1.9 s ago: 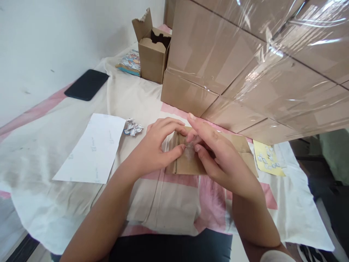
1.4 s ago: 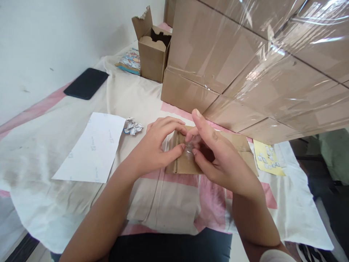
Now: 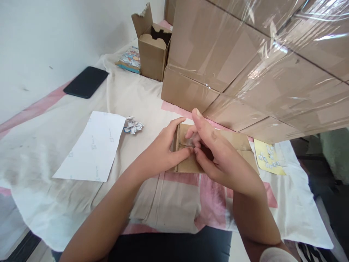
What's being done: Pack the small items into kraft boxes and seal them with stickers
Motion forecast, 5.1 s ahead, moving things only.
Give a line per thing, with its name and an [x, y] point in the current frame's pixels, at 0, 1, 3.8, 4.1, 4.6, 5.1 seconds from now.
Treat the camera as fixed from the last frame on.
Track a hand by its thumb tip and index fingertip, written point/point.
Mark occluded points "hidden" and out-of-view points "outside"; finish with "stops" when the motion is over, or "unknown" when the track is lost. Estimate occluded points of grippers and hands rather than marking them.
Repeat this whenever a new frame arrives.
taped kraft box: [212, 151] [211, 151] hidden hidden hidden [264, 222]
right hand: [200, 149]/[189, 111] [200, 135]/[200, 98] [261, 181]/[255, 176] [251, 184]/[249, 183] [230, 226]/[261, 183] outside/[326, 237]

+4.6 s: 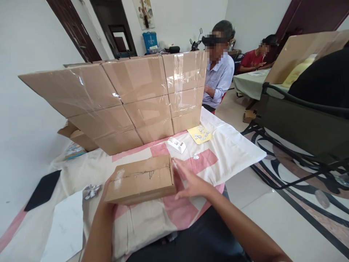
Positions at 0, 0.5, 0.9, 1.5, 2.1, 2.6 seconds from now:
taped kraft box: hidden [175, 176] [225, 119] hidden hidden hidden
kraft box with torn flaps: [79, 135] [79, 135] [79, 135] [79, 135] [81, 132] [44, 143]
right hand: [175, 197]/[175, 158] [202, 195]/[203, 159] [228, 130]/[249, 120] [192, 108]/[197, 99] [73, 143]/[77, 132] [54, 164]/[65, 160]

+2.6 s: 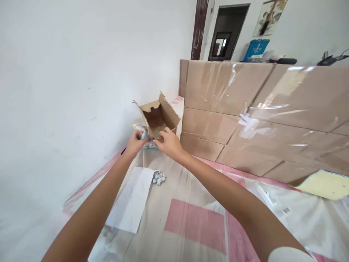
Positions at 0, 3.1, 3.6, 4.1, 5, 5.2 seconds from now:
kraft box with torn flaps: [159, 120] outside outside [230, 245] [243, 247] [240, 242]
right hand: [155, 140]/[160, 141] outside outside outside outside/[279, 261] outside/[298, 223]

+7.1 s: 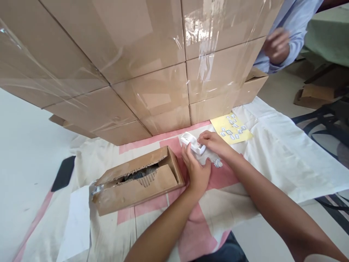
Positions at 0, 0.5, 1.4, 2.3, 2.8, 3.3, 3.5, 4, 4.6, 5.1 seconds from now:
strip of clear tape: hidden hidden hidden [202, 148] [202, 148] [202, 150] [200, 151] [203, 154] stops
left hand: [205, 158]/[191, 143] [205, 160]/[198, 147] [206, 160]/[199, 147] [206, 160]/[195, 145] [206, 160]/[195, 145] [207, 159]/[197, 144] [206, 159]/[198, 145] [206, 160]/[198, 145] [205, 158]/[198, 144] [204, 160]/[195, 147]
right hand: [197, 140]/[200, 146] [195, 141]/[200, 145] [197, 143]/[213, 146] [202, 148]/[217, 147] [198, 151]/[216, 150] [199, 150]/[216, 151] [197, 152]/[213, 154] [201, 152]/[214, 160] [201, 153]/[210, 160] [204, 154]/[215, 161]

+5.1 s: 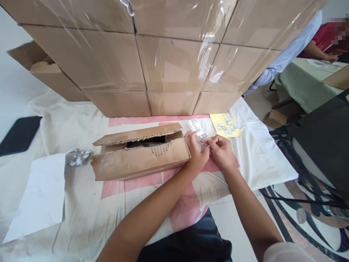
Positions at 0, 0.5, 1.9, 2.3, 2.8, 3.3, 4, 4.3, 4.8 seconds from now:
kraft box with torn flaps: [142, 152] [142, 152] [150, 150] [149, 148] stops
strip of clear tape: [206, 140] [204, 142] [68, 167] [116, 150] [117, 144] hidden hidden hidden hidden
left hand: [204, 146]/[200, 133] [205, 139]/[205, 143] [63, 171]/[46, 147] [110, 155]/[103, 130] [115, 144]/[104, 129] [164, 185]/[166, 189] [230, 181]/[232, 178] stops
right hand: [207, 139]/[215, 147] [207, 146]/[211, 152] [122, 162]/[126, 141] [119, 160]/[122, 140] [119, 160]/[120, 143] [226, 106]/[217, 107] [222, 130]/[219, 130] [224, 128]/[223, 129] [222, 121]/[227, 116]

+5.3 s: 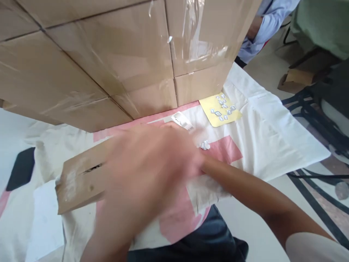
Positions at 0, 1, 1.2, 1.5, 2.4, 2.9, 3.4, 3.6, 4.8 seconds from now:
kraft box with torn flaps: [95, 175] [117, 156] [117, 156] [117, 157] [107, 161] stops
small white sticker: [193, 122] [156, 151] [156, 152] [160, 142] [159, 138] [158, 142] [158, 140] [158, 140] [159, 143]
left hand: [188, 158]/[188, 145] [145, 136]/[140, 139] [144, 136]/[140, 140] [142, 136]/[143, 131] [153, 138]/[155, 144] [153, 138]/[156, 146] [154, 137]/[152, 148] [154, 137]/[153, 148] [154, 139]/[152, 151]
right hand: [160, 135]/[159, 129] [155, 151]/[151, 138] [154, 152]/[151, 140] [158, 144]/[158, 131] [159, 141]/[161, 139] [158, 143]/[162, 142] [161, 142]/[161, 144] [161, 143]/[159, 142] [164, 143]/[161, 148]

